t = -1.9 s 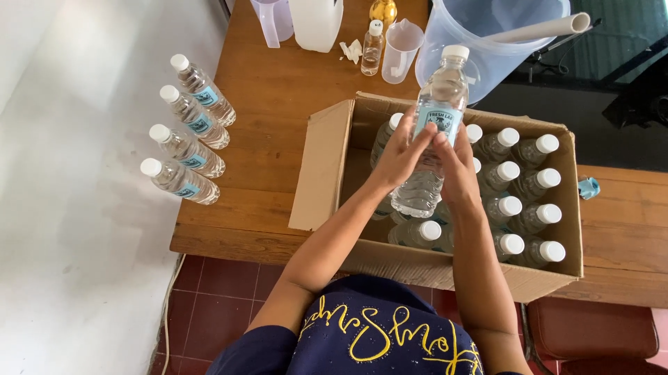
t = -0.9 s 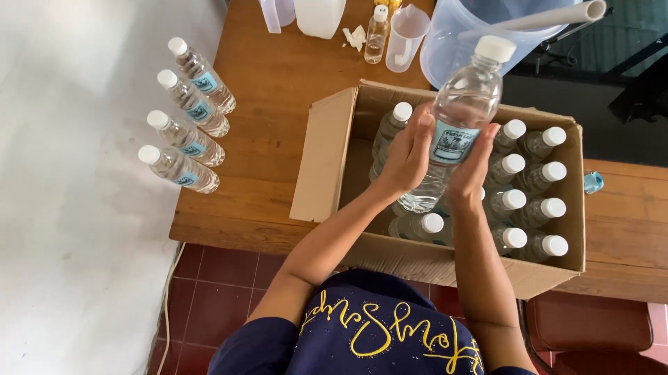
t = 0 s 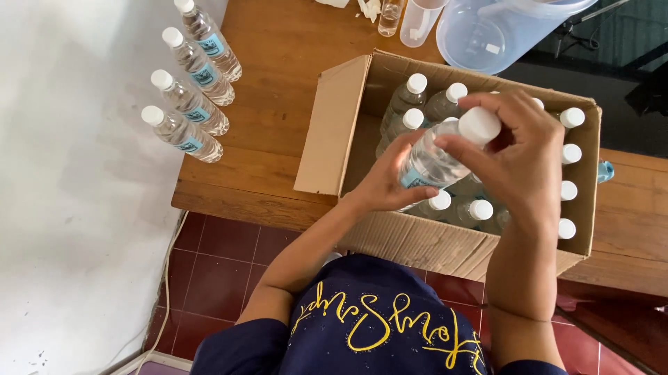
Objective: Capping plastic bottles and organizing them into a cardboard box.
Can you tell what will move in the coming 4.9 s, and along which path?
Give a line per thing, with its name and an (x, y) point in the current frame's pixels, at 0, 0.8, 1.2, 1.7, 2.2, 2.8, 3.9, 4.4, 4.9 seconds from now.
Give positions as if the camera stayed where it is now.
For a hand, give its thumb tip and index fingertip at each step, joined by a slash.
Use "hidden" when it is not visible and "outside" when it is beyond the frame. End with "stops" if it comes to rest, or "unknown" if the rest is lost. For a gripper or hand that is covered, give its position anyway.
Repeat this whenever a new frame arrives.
clear bottle with white cap and blue label: (433, 161) (401, 194) (398, 195) (393, 192) stops
clear bottle with white cap and blue label: (185, 135) (185, 135) (185, 135) (185, 135) (185, 135) (183, 135) (200, 162) (173, 181) (317, 140)
left hand: (434, 192)/(429, 133) (405, 216)/(393, 168) (404, 231)/(392, 182) (411, 224)/(397, 175) (310, 178)/(304, 157) (192, 139)/(158, 131) (221, 158)/(181, 151) (192, 224)/(131, 143) (316, 162)/(317, 101)
right hand: (434, 135)/(459, 107) (393, 195)/(398, 177) (391, 201)/(393, 187) (400, 184)/(395, 168) (300, 142)/(301, 137) (173, 109)/(177, 106) (168, 156)/(175, 138) (84, 149)/(114, 127) (288, 53)/(315, 52)

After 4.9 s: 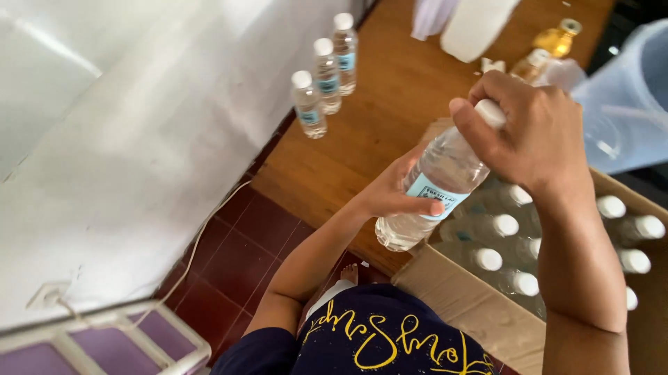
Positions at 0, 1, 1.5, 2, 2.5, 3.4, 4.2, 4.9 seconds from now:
clear bottle with white cap and blue label: (438, 182) (566, 252) (573, 222) (568, 252) (547, 217) (539, 236) (539, 238) (539, 222)
left hand: (442, 205)/(457, 150) (576, 242)/(621, 262) (627, 260)/(586, 183) (574, 246)/(623, 264) (580, 234)/(579, 188) (543, 228)/(588, 243) (543, 224)/(588, 246) (573, 243)/(578, 192)
right hand: (460, 104)/(481, 109) outside/(658, 171) outside outside (655, 142)/(647, 157) (645, 153)/(643, 171) (644, 147)/(644, 173) (626, 153)/(631, 172)

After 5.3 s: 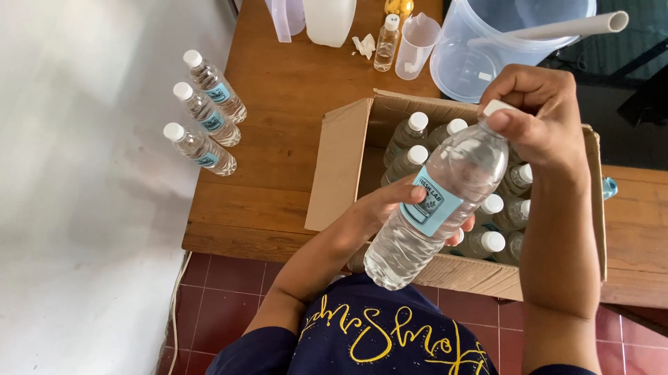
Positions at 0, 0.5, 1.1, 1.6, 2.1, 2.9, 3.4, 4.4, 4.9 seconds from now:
clear bottle with white cap and blue label: (436, 203) (488, 180) (545, 197) (583, 226) (615, 244) (632, 249) (628, 252) outside outside
left hand: (423, 194)/(475, 197) (500, 188)/(509, 158) (574, 200)/(565, 159) (584, 193)/(599, 184) (642, 244)/(643, 191) (656, 247)/(657, 188) (659, 244)/(657, 197) outside outside
right hand: (489, 115)/(486, 113) (566, 149)/(544, 124) (578, 203)/(586, 173) (626, 231)/(605, 195) (629, 247)/(666, 224) (655, 262)/(659, 228) (601, 256)/outside outside unknown

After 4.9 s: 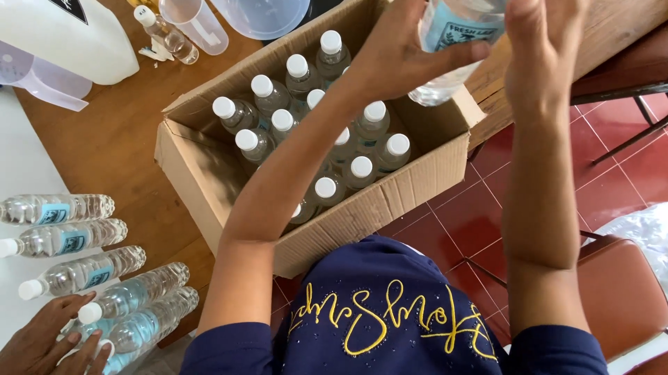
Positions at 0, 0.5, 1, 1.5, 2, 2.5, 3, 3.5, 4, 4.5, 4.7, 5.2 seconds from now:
clear bottle with white cap and blue label: (457, 42) (392, 20) (366, 40) (365, 44) (368, 42) (368, 45) (368, 45) (371, 33) (364, 40) stops
left hand: (487, 47)/outside (412, 39)/outside (366, 49)/(368, 8) (357, 50)/(364, 25) (359, 59)/(359, 19) (369, 133)/(379, 127) (376, 131)/(382, 116) (340, 48)/(338, 44) (326, 61)/(339, 43) (283, 122)/(289, 119) (287, 118)/(292, 120) (280, 141)/(271, 130)

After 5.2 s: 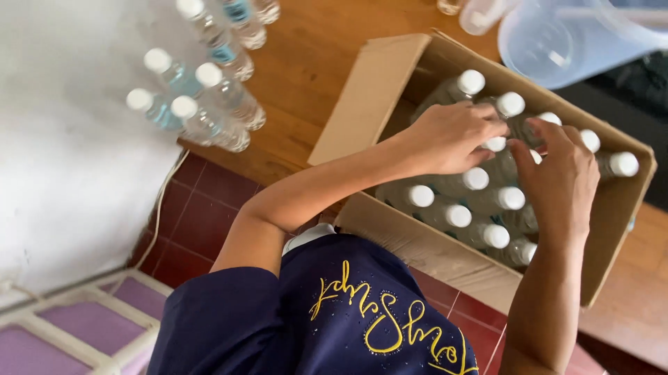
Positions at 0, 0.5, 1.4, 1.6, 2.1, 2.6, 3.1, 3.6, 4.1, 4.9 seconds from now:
clear bottle with white cap and blue label: (232, 99) (232, 99) (226, 98) (238, 103) (251, 90) (324, 89) (454, 147) (536, 190) (550, 221) (603, 272)
left hand: (488, 154)/(492, 139) (298, 133)/(292, 108) (266, 126)/(231, 108) (275, 129)/(238, 110) (295, 112)/(229, 81) (347, 138)/(312, 70) (426, 186)/(465, 145) (492, 215)/(537, 163) (532, 253)/(561, 200) (603, 311)/(610, 248)
right hand: (513, 145)/(529, 123) (314, 102)/(328, 97) (231, 94)/(223, 77) (246, 99)/(248, 79) (230, 59)/(257, 39) outside/(350, 14) (475, 60)/(512, 60) (623, 111)/(636, 129) outside outside

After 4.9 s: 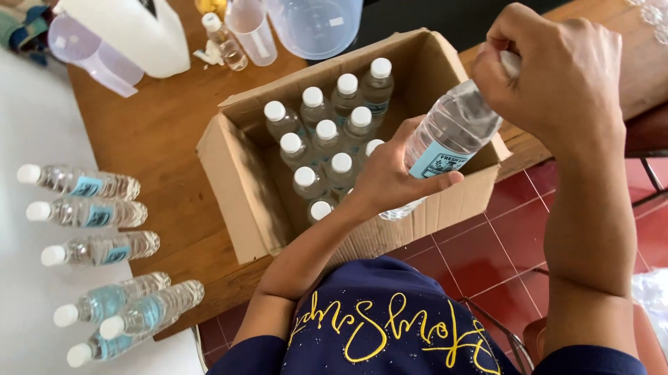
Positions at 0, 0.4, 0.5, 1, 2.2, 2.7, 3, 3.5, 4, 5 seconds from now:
clear bottle with white cap and blue label: (447, 144) (477, 184) (480, 188) (508, 133) (519, 160) (502, 158) (500, 142) (487, 176) (455, 132) (484, 138)
left hand: (456, 177)/(436, 124) (468, 206)/(492, 177) (466, 208)/(501, 190) (524, 172)/(501, 121) (521, 187)/(524, 151) (511, 178)/(512, 148) (516, 173)/(490, 126) (467, 190)/(502, 168) (473, 161)/(450, 115) (500, 167)/(474, 119)
right hand: (492, 50)/(505, 57) (533, 70)/(541, 90) (551, 73)/(541, 93) (580, 40)/(599, 56) (585, 46)/(588, 69) (567, 46)/(566, 59) (562, 49)/(569, 63) (556, 44)/(551, 65) (502, 30)/(515, 46) (532, 51)/(546, 63)

